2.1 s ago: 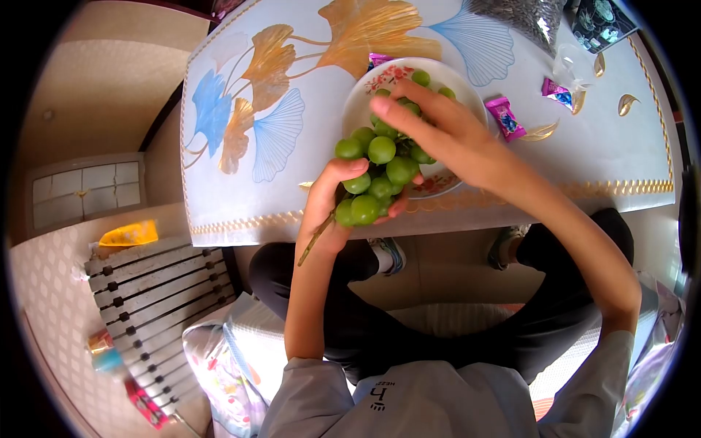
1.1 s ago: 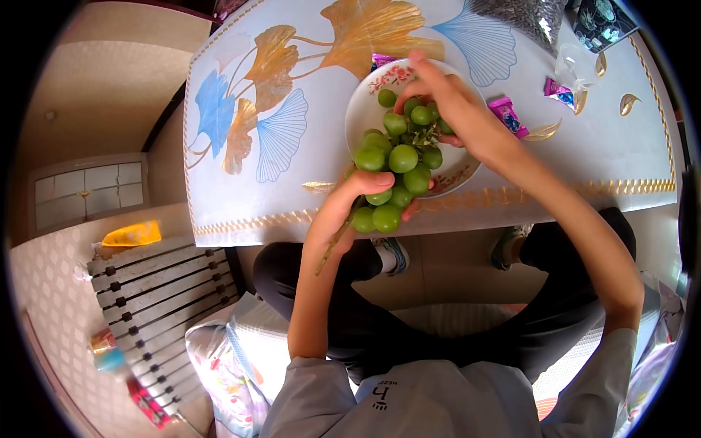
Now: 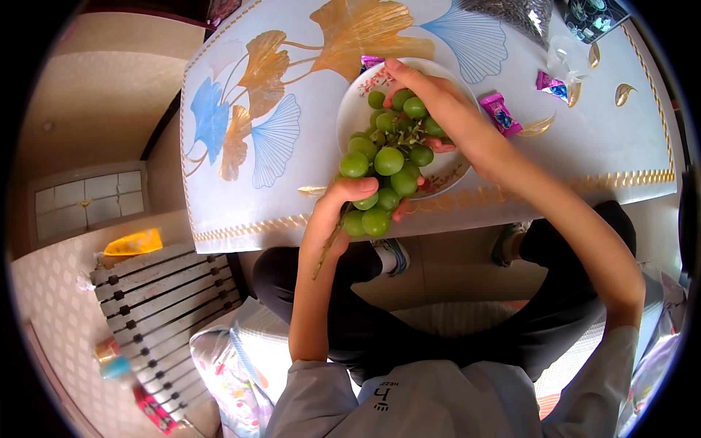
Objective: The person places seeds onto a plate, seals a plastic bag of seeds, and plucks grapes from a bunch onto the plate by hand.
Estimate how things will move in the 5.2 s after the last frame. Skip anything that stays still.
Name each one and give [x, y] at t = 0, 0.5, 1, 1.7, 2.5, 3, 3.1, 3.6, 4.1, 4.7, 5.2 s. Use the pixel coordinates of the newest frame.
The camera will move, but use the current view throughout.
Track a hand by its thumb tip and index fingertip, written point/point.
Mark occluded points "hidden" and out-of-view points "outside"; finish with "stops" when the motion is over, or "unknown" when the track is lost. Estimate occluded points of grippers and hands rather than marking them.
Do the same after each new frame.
bunch of green grapes: [382, 173] [339, 166] [357, 165] [385, 177] [375, 175] [361, 174] [363, 172] [367, 174] [362, 171] [372, 173] [386, 178]
single green grape: hidden hidden hidden hidden hidden hidden hidden hidden hidden [347, 82] [277, 43]
left hand: [369, 179]/[405, 148] [300, 141]/[364, 138] [321, 132]/[394, 134] [353, 149]/[412, 152] [338, 141]/[408, 150] [320, 134]/[397, 148] [321, 137]/[397, 145] [320, 133]/[399, 138] [323, 137]/[377, 139] [324, 132]/[398, 134] [327, 132]/[411, 154]
right hand: [388, 66]/[388, 105] [362, 147]/[365, 115] [404, 75]/[404, 105] [395, 136]/[396, 120] [391, 112]/[386, 104] [388, 158]/[370, 130] [387, 147]/[378, 125] [378, 136]/[376, 67] [371, 177]/[372, 136] [373, 137]/[378, 84] [386, 155]/[381, 127]

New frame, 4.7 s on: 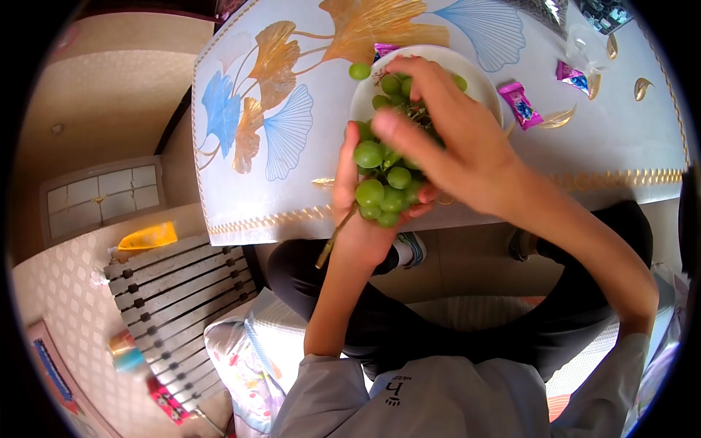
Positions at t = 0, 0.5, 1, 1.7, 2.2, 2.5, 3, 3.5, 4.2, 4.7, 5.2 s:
bunch of green grapes: [388, 166] [402, 171] [411, 170] [421, 166] [414, 170] [419, 168] [429, 168] [436, 172] [426, 174] [430, 175] [418, 170]
single green grape: [359, 71] [280, 34] stops
left hand: [336, 123]/[415, 124] [339, 123]/[428, 146] [426, 160]/[442, 162] [446, 166]/[448, 159] [445, 166]/[444, 156] [455, 174]/[444, 157] [464, 182]/[439, 146] [472, 186]/[449, 148] [459, 206]/[417, 122] [467, 213]/[423, 113] [450, 206]/[408, 108]
right hand: [388, 128]/[392, 72] [402, 148]/[396, 117] [377, 144]/[398, 96] [404, 73]/[412, 93] [387, 146]/[405, 101] [402, 149]/[414, 121] [412, 81]/[417, 106] [410, 137]/[415, 115] [400, 106]/[409, 96] [419, 84]/[414, 106] [410, 76]/[410, 79]

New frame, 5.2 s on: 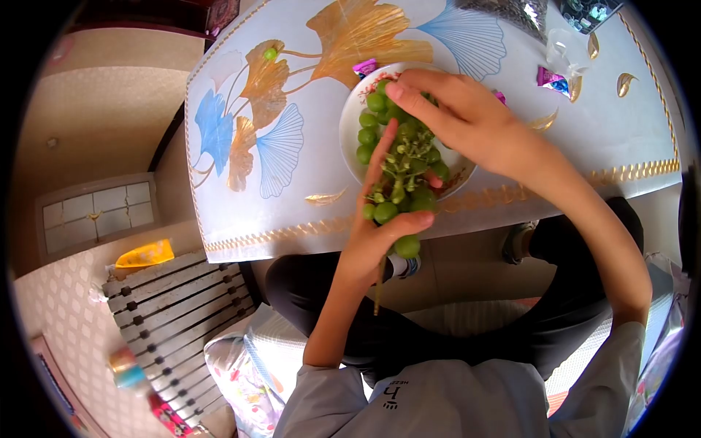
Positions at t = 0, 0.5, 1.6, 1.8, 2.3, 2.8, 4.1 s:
bunch of green grapes: [404, 184] [346, 185] [384, 143] [384, 140] [392, 136] [407, 158] [395, 159]
left hand: [435, 217]/[393, 125] [308, 164]/[371, 139] [373, 196]/[376, 164] [343, 187]/[354, 165] [347, 173]/[353, 180] [358, 169]/[334, 164] [327, 143]/[310, 148]
right hand: [392, 97]/[394, 98] [373, 145]/[370, 128] [387, 87]/[389, 83] [397, 78]/[401, 74] [409, 87]/[416, 69] [353, 170]/[351, 147] [350, 92]/[368, 115]

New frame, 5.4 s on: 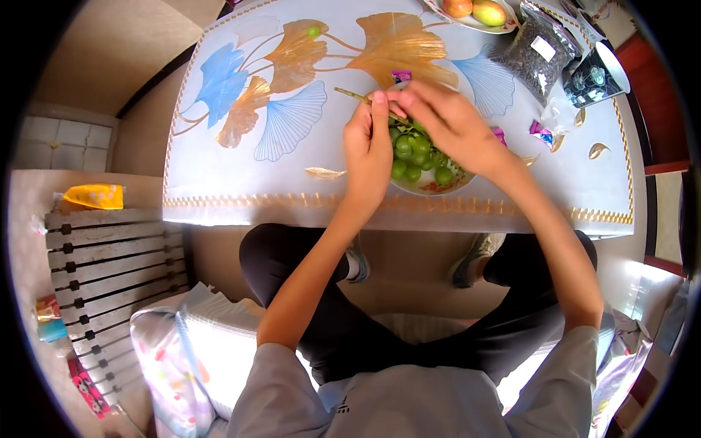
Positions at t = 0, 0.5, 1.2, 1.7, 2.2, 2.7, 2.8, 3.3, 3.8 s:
single green grape: hidden hidden hidden hidden hidden hidden [414, 119] [479, 89] hidden
left hand: [377, 93]/[404, 103] [367, 97]/[389, 115] [366, 101]/[388, 119] [361, 104]/[382, 119] [358, 86]/[382, 100] [371, 90]/[390, 109] [368, 90]/[388, 108] [367, 89]/[388, 105] [384, 86]/[405, 93]
right hand: [403, 105]/[406, 102] [405, 108]/[407, 110] [402, 116]/[405, 126] [418, 101]/[410, 101] [405, 136]/[411, 118] [402, 116]/[405, 113] [404, 129]/[409, 119] [460, 100]/[469, 92] [397, 138]/[406, 108]

